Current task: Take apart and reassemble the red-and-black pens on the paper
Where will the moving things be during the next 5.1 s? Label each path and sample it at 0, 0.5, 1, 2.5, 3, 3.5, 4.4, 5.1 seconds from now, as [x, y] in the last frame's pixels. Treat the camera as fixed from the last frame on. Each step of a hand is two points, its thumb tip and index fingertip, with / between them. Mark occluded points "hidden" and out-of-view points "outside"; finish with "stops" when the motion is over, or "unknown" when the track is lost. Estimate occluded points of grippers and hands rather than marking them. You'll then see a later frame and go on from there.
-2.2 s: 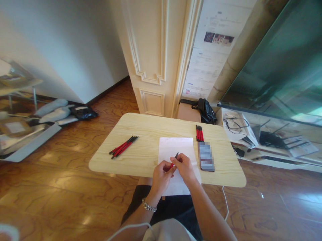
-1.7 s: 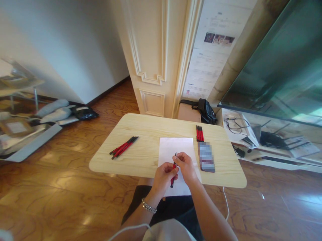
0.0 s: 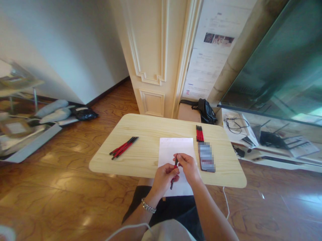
red-and-black pen: [174, 173] [169, 159] [191, 154] [172, 143] [170, 145] [171, 145] [192, 151] [179, 155]
left hand: [178, 169]/[178, 170] [170, 159]/[170, 158] [170, 163]/[169, 158] [163, 158]/[165, 151] [163, 158]/[165, 151] [163, 158]/[165, 151] [165, 156]/[166, 153] [178, 154]/[179, 156]
right hand: [178, 155]/[175, 156] [178, 165]/[179, 160] [203, 142]/[196, 145] [171, 139]/[170, 142] [165, 145]/[164, 145] [167, 144]/[166, 145] [202, 141]/[194, 148] [186, 162]/[185, 159]

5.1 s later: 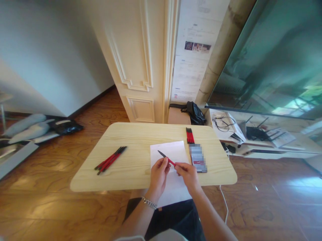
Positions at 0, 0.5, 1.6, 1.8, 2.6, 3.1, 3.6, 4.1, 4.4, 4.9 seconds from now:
red-and-black pen: [169, 160] [192, 144] [194, 136] stops
red-and-black pen: hidden hidden hidden hidden [106, 160] [107, 161] [134, 159] [169, 168] stops
left hand: [168, 160]/[170, 161] [174, 161]/[174, 158] [158, 164]/[157, 164] [156, 164]/[156, 164] [112, 163]/[112, 162] [117, 163]/[115, 166] [137, 163]/[137, 166] [169, 170]/[169, 173] [169, 170]/[169, 173] [165, 168]/[165, 171]
right hand: [177, 166]/[175, 164] [191, 144]/[191, 143] [194, 138]/[195, 138] [193, 138]/[195, 138] [174, 159]/[174, 160] [173, 164]/[173, 164] [171, 167]/[170, 169] [179, 173]/[177, 171] [176, 177]/[173, 172] [173, 173]/[170, 171]

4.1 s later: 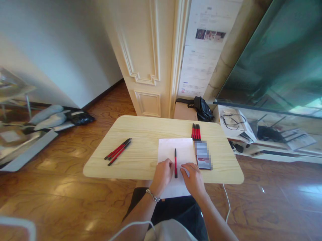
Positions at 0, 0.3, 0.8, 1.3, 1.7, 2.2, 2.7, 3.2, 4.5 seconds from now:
red-and-black pen: [176, 163] [176, 163] [176, 163] [170, 163] [167, 165] [167, 163] [168, 170] stops
right hand: [183, 169]/[181, 166] [180, 171]/[177, 167] [177, 168]/[174, 165] [168, 152]/[174, 153] [172, 151]/[169, 154] [171, 150]/[167, 153] [171, 152]/[170, 154] [173, 150]/[169, 153] [172, 153]/[170, 151]

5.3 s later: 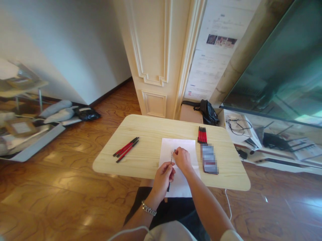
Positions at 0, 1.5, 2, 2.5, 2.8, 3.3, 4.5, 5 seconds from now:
red-and-black pen: [170, 177] [174, 178] [174, 180] [175, 178] [177, 177] [178, 180] [191, 160] [190, 157]
thin pen ink refill: [172, 158] [177, 160] [183, 155] stops
left hand: [172, 165]/[174, 165] [179, 166]/[181, 167] [177, 167]/[178, 164] [179, 166]/[175, 167] [181, 165]/[177, 168] [180, 166]/[178, 169] [181, 166]/[181, 161] [178, 166]/[178, 165]
right hand: [174, 152]/[175, 154] [178, 160]/[177, 162] [182, 153]/[183, 157] [182, 156]/[179, 159] [181, 161]/[177, 163] [184, 158]/[182, 156] [191, 157]/[191, 155] [190, 154]/[190, 154]

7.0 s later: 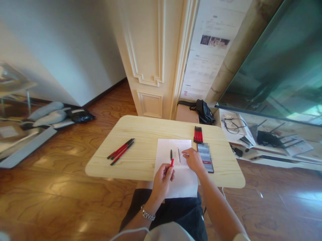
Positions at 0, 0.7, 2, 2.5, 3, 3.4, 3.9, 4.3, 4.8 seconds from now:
right hand: [185, 154]/[182, 152] [182, 158]/[181, 157] [184, 155]/[181, 153] [181, 151]/[181, 153] [185, 147]/[183, 146] [185, 149]/[184, 148] [179, 160]/[177, 161] [177, 153]/[177, 153] [179, 149]/[177, 148]

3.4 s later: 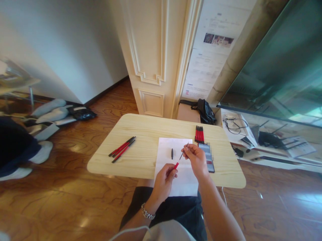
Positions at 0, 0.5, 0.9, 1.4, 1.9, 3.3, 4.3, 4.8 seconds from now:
black pen grip tip: [172, 153] [172, 153] [172, 153] [172, 153] [172, 153] [172, 151] [177, 151] [177, 159]
thin pen ink refill: [183, 152] [179, 159] [175, 156] [176, 155] [179, 155] [171, 156] [174, 158] hidden
left hand: [176, 170]/[177, 170] [176, 170]/[177, 169] [173, 170]/[174, 169] [173, 169]/[174, 168] [175, 169]/[176, 168] [170, 169]/[171, 168] [173, 169]/[174, 168] [175, 171]/[177, 172]
right hand: [186, 148]/[185, 147] [180, 159]/[178, 160] [178, 152]/[178, 152] [180, 148]/[178, 147] [185, 145]/[183, 145] [171, 151]/[173, 152] [179, 147]/[179, 146] [179, 155]/[178, 153]

